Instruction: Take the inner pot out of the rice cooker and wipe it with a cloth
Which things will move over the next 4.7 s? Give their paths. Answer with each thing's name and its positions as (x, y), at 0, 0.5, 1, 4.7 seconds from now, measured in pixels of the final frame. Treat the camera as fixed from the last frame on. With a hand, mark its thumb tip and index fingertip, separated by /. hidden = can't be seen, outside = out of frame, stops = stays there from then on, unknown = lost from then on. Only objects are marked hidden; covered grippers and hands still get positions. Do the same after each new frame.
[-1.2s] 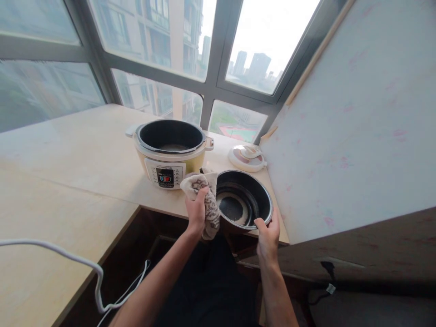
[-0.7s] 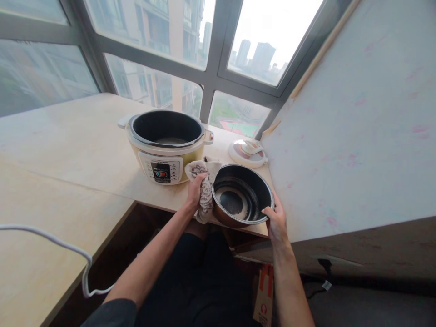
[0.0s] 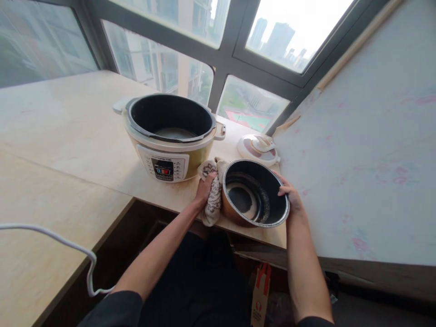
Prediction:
gold inner pot with black lining: (255, 193) (257, 196) (257, 196) (299, 208)
beige patterned cloth: (213, 190) (215, 195) (217, 204) (235, 219)
left hand: (215, 172)/(216, 175) (213, 180)/(212, 178) (215, 193)/(213, 190) (244, 231)/(241, 230)
right hand: (279, 192)/(270, 172) (284, 183)/(278, 180) (270, 216)/(280, 202) (291, 229)/(282, 216)

